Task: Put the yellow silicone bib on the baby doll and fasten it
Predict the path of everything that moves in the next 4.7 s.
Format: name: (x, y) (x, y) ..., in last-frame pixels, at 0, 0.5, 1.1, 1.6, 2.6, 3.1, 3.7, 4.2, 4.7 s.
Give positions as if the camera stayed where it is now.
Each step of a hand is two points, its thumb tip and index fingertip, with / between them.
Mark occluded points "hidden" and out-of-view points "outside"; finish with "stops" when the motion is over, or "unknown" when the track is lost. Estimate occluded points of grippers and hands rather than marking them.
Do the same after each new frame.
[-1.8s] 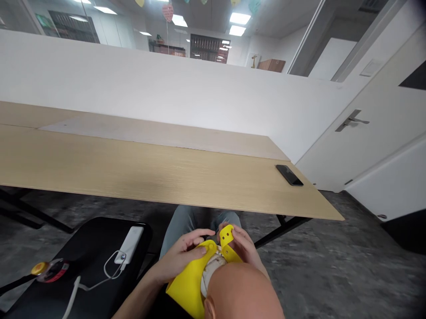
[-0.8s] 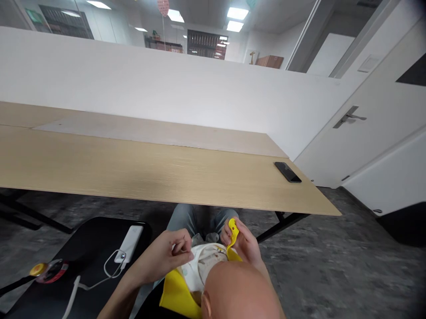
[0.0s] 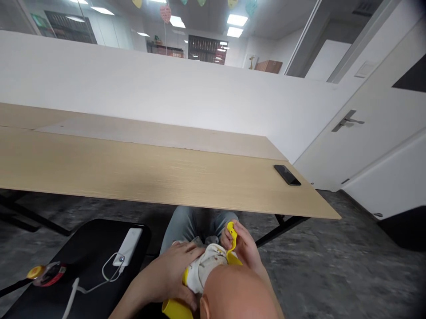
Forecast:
baby doll in white outfit: (230, 286) (229, 281) (229, 255) (232, 185) (222, 148) (220, 150) (220, 147) (222, 144) (222, 144)
yellow silicone bib with orange pocket: (177, 307) (183, 296) (179, 270) (219, 224) (218, 176) stops
left hand: (203, 312)/(209, 266) (202, 270)/(206, 270) (194, 249)/(200, 243) (213, 188)/(215, 190) (214, 157)/(213, 160) (211, 158)/(210, 163) (213, 157)/(211, 161) (206, 144)/(204, 148) (204, 159)/(204, 158)
right hand: (234, 225)/(236, 234) (239, 241)/(241, 248) (240, 246)/(231, 242) (247, 192)/(240, 194) unknown

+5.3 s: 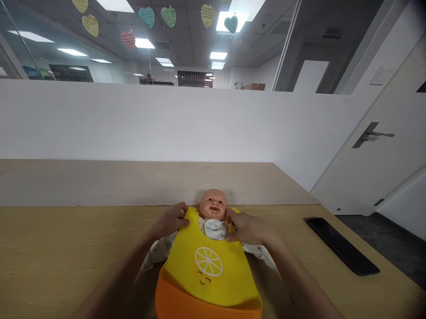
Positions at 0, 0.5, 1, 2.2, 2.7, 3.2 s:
yellow silicone bib with orange pocket: (209, 270) (209, 263) (219, 259) (218, 261) stops
left hand: (186, 223)/(186, 217) (188, 218)/(190, 208) (189, 222)/(190, 203) unknown
right hand: (229, 240)/(228, 225) (232, 223)/(232, 212) (236, 213)/(233, 207) (230, 217)/(229, 213) (225, 218)/(219, 212) (225, 215)/(217, 206)

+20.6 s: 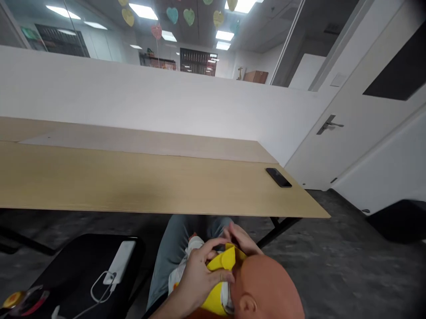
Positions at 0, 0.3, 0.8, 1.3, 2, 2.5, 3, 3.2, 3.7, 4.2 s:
baby doll in white outfit: (253, 288) (238, 305) (233, 305) (232, 304) (232, 302) (230, 302) (228, 302) (228, 301) stops
yellow silicone bib with orange pocket: (218, 282) (200, 290) (196, 285) (196, 285) (195, 284) (192, 286) (189, 292) (188, 290) (182, 302) outside
left hand: (231, 280)/(225, 246) (215, 254)/(206, 262) (210, 237)/(203, 255) (215, 247)/(202, 257) (214, 248)/(207, 258) (214, 248)/(211, 257) (213, 256)/(217, 253) (211, 254)/(214, 244) (195, 280)/(201, 280) (200, 302)/(214, 256)

